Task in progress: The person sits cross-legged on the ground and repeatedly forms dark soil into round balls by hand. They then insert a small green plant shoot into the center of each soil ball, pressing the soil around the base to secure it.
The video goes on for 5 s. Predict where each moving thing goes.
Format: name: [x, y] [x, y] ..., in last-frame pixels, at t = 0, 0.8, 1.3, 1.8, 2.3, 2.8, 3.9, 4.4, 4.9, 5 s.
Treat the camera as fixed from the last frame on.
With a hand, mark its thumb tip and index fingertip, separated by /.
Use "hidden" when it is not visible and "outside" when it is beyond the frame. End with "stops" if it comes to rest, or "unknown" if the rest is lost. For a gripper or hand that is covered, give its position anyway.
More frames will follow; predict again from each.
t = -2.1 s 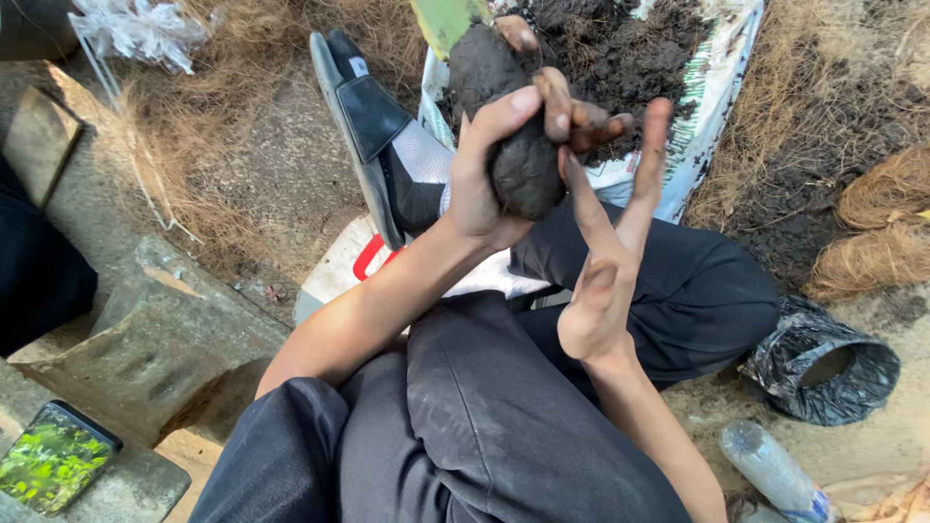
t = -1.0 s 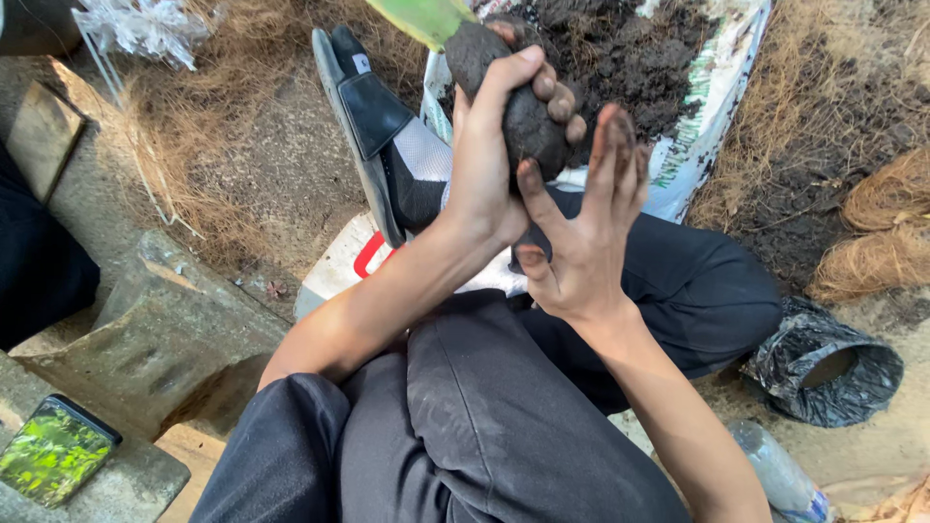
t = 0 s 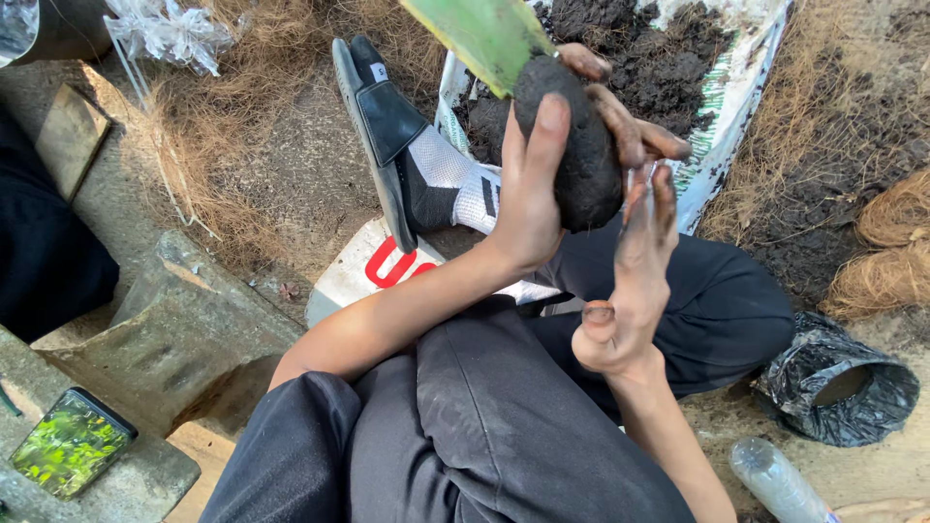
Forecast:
soil ball with green leaf shoot: [570, 141] [556, 143] [506, 99] [530, 116] [525, 110] [531, 120] [528, 132] [531, 109] [604, 115] [565, 120]
left hand: [560, 108]/[587, 89] [526, 89]/[585, 106] [437, 26]/[506, 33] [468, 68]/[542, 78] [503, 53]/[532, 57] [539, 77]/[571, 81] [487, 53]/[524, 74] [514, 12]/[531, 54] [589, 81]/[600, 33] [548, 46]/[574, 52]
right hand: [599, 301]/[639, 186] [574, 280]/[601, 175] [620, 296]/[658, 181] [533, 292]/[593, 180] [535, 278]/[581, 169] [588, 262]/[588, 157] [610, 295]/[650, 157] [615, 294]/[715, 174] [594, 202]/[661, 137] [560, 218]/[646, 140]

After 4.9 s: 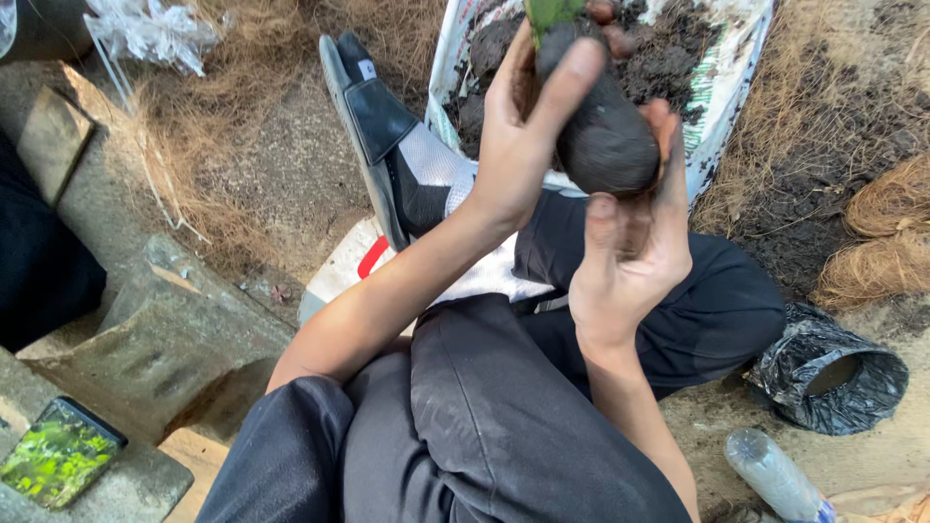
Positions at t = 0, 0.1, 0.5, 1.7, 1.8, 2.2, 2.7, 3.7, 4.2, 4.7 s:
soil ball with green leaf shoot: [593, 110] [555, 116] [525, 109] [536, 121] [525, 110] [518, 108] [549, 104] [535, 113] [566, 114] [530, 111]
left hand: [578, 76]/[588, 28] [537, 41]/[563, 48] [493, 23]/[518, 68] [511, 55]/[542, 53] [506, 55]/[539, 63] [481, 54]/[535, 40] [538, 54]/[561, 33] [510, 73]/[564, 33] [525, 102]/[567, 39] [521, 66]/[542, 50]
right hand: [585, 198]/[650, 132] [551, 214]/[635, 135] [532, 264]/[581, 151] [533, 265]/[601, 149] [536, 268]/[583, 150] [556, 276]/[617, 147] [522, 244]/[582, 160] [553, 251]/[618, 155] [541, 198]/[617, 132] [533, 214]/[547, 124]

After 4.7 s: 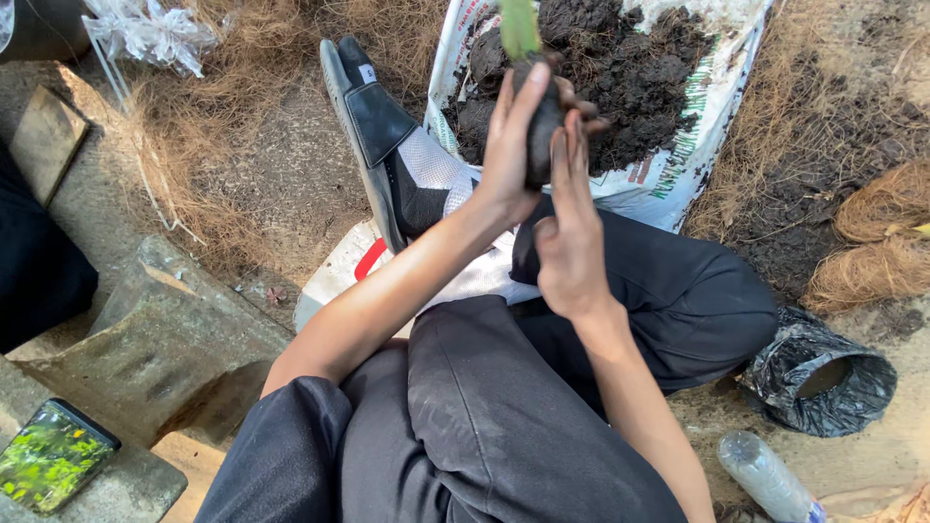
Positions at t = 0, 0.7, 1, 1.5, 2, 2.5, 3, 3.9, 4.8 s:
soil ball with green leaf shoot: [542, 116] [484, 97] [474, 98] [471, 101] [471, 102] [471, 103] [471, 103] [470, 101] [529, 110]
left hand: [534, 72]/[554, 58] [470, 61]/[499, 60] [458, 60]/[486, 63] [456, 61]/[484, 68] [455, 61]/[483, 68] [456, 61]/[483, 70] [456, 61]/[483, 67] [456, 59]/[481, 71] [563, 99]/[547, 74]
right hand: [544, 216]/[558, 129] [691, 85]/[701, 58] [621, 71]/[632, 40] [651, 55]/[651, 44] [642, 46]/[648, 31] [656, 38]/[652, 28] [627, 80]/[614, 48] [634, 64]/[632, 52] [597, 85]/[604, 70]

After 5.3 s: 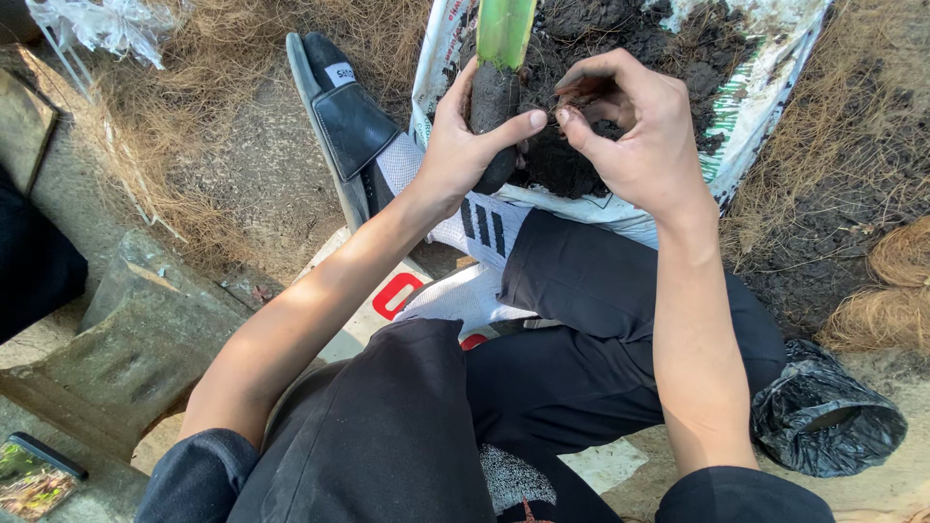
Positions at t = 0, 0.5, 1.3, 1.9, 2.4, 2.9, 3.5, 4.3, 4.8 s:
soil ball with green leaf shoot: [494, 116] [492, 112] [497, 113] [504, 117] [501, 108] [495, 105] [530, 123] [512, 121] [515, 129]
small muddy root strand: [570, 102] [571, 102] [591, 109] [598, 104] [635, 86] [698, 81] [626, 113] hidden hidden
left hand: [539, 120]/[513, 52] [536, 124]/[507, 46] [538, 128]/[505, 45] [550, 138]/[528, 44] [547, 125]/[514, 40] [540, 112]/[515, 37] [583, 151]/[585, 70] [559, 135]/[558, 77] [563, 145]/[564, 96]
right hand: [560, 113]/[567, 81] [567, 111]/[584, 83] [593, 106]/[607, 92] [616, 99]/[637, 96] [668, 87]/[686, 80] [729, 88]/[741, 80] [654, 122]/[675, 101] [633, 108]/[641, 60] [590, 133]/[592, 106]

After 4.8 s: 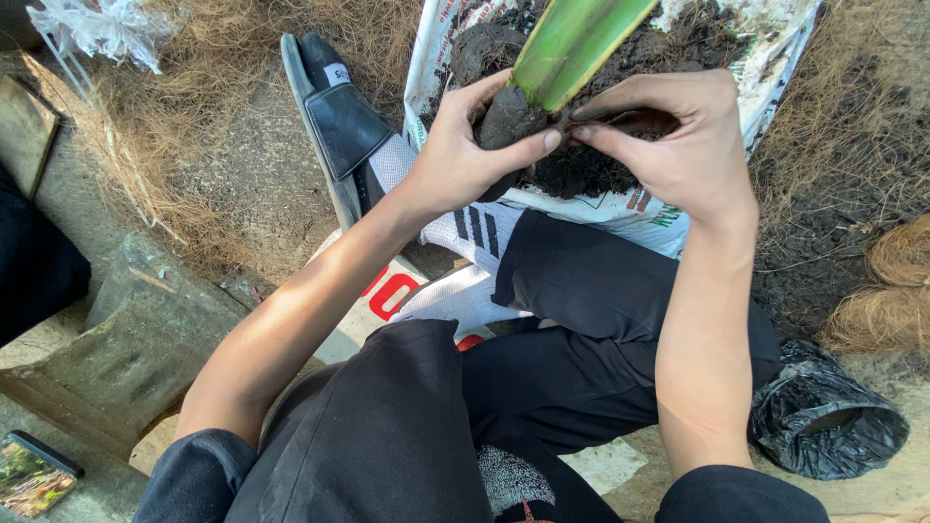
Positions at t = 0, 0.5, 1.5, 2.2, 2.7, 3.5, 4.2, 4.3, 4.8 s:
soil ball with green leaf shoot: [507, 128] [448, 109] [447, 121] [491, 116] [489, 107] [416, 98] [402, 98] stops
round dark soil ball: [567, 163] [567, 163] [567, 163] [567, 163] [567, 163] [567, 163] [541, 127] [537, 132] [538, 136]
left hand: [554, 142]/[555, 94] [483, 98]/[491, 60] [480, 110]/[482, 72] [534, 113]/[521, 52] [525, 103]/[512, 48] [406, 52]/[431, 43] [379, 50]/[416, 51] stops
right hand: [580, 130]/[582, 103] [920, 24]/[925, 3] [622, 78]/[627, 64] [693, 69]/[691, 64] unknown

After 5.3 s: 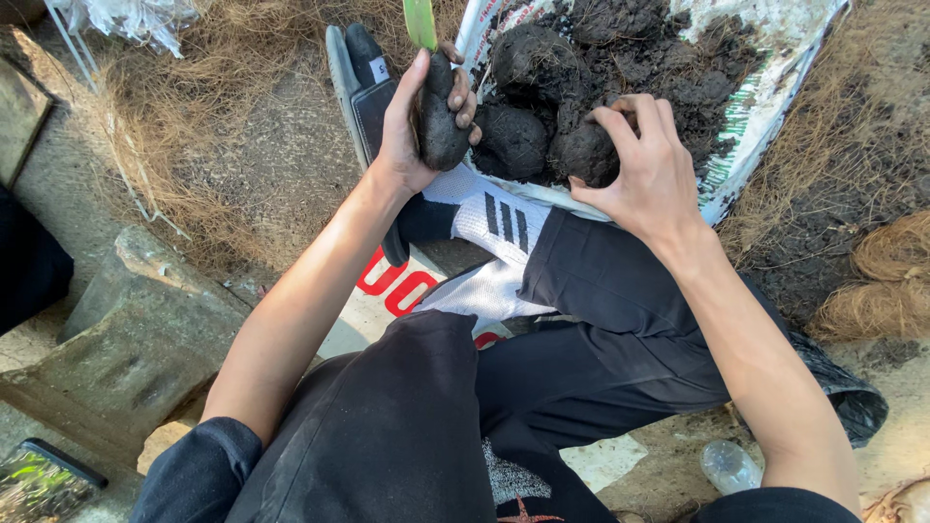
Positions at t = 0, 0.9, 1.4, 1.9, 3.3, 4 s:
small lump of dark soil: hidden hidden hidden [625, 135] [716, 119] [721, 117]
right hand: [579, 184]/[599, 119] [595, 155]/[618, 107] [595, 169]/[622, 110] [607, 152]/[627, 111] [733, 117]/[717, 87] [748, 113]/[735, 95]

